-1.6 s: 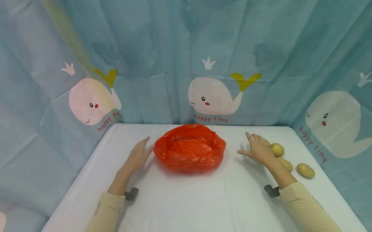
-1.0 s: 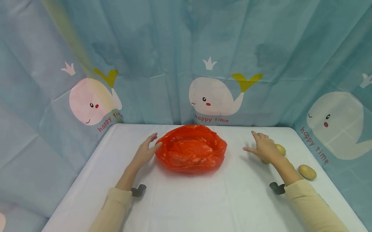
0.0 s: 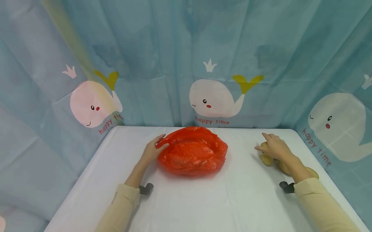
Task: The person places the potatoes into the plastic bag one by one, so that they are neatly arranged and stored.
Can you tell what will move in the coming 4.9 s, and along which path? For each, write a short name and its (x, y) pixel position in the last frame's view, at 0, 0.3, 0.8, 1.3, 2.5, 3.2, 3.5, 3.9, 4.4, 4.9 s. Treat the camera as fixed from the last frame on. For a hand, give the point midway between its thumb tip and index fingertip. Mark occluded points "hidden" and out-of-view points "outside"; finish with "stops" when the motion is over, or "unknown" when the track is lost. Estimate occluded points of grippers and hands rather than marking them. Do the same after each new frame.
small round yellow potato: (264, 147) (264, 147) (265, 147) (264, 148) (261, 144) (251, 139) (243, 137) (232, 135) (224, 134) (212, 135)
right hand: (257, 141) (260, 142) (262, 144) (262, 145) (259, 142) (246, 137) (238, 136) (227, 134) (218, 134) (206, 136)

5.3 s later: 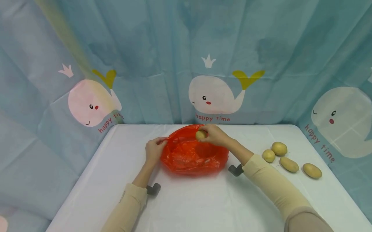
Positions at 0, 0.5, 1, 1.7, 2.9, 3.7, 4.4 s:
small round yellow potato: (201, 135) (191, 139) (184, 143) (183, 146) stops
right hand: (195, 137) (184, 140) (178, 145) (176, 147) (183, 142) (192, 133) (212, 130)

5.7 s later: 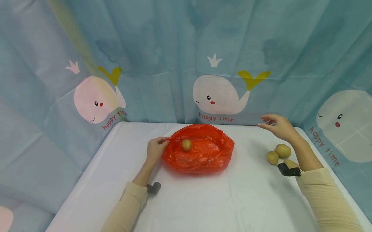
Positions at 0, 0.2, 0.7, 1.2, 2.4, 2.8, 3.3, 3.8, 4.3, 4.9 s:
right hand: (257, 122) (267, 124) (278, 130) (280, 135) (281, 147) stops

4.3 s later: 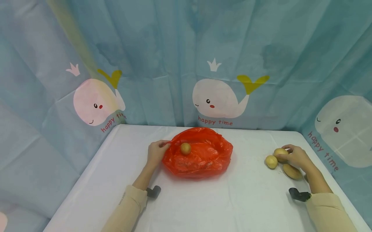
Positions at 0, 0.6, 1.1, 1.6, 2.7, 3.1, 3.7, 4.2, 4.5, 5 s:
plump yellow potato: (281, 155) (281, 154) (277, 151) (272, 146) (249, 139) (241, 138) (230, 136) (222, 135) (218, 137) (206, 138)
right hand: (280, 152) (278, 151) (275, 148) (269, 143) (244, 138) (236, 136) (225, 135) (216, 136) (212, 136) (201, 139)

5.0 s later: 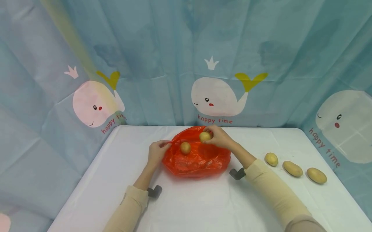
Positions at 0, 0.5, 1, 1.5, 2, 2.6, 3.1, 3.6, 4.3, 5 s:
plump yellow potato: (205, 137) (201, 141) (197, 144) stops
right hand: (200, 138) (195, 142) (192, 144) (190, 145) (192, 145) (203, 140) (216, 139) (230, 141) (243, 141) (257, 147)

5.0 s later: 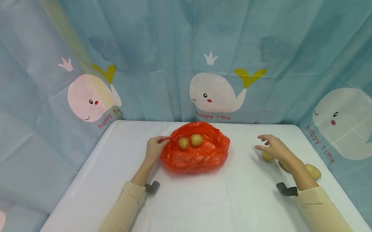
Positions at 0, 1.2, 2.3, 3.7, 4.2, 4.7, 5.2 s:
small pale yellow potato: (268, 156) (268, 155) (267, 154) (246, 137) (235, 132) (226, 129) (218, 131)
right hand: (254, 143) (263, 154) (262, 153) (242, 137) (230, 132) (221, 130) (212, 131)

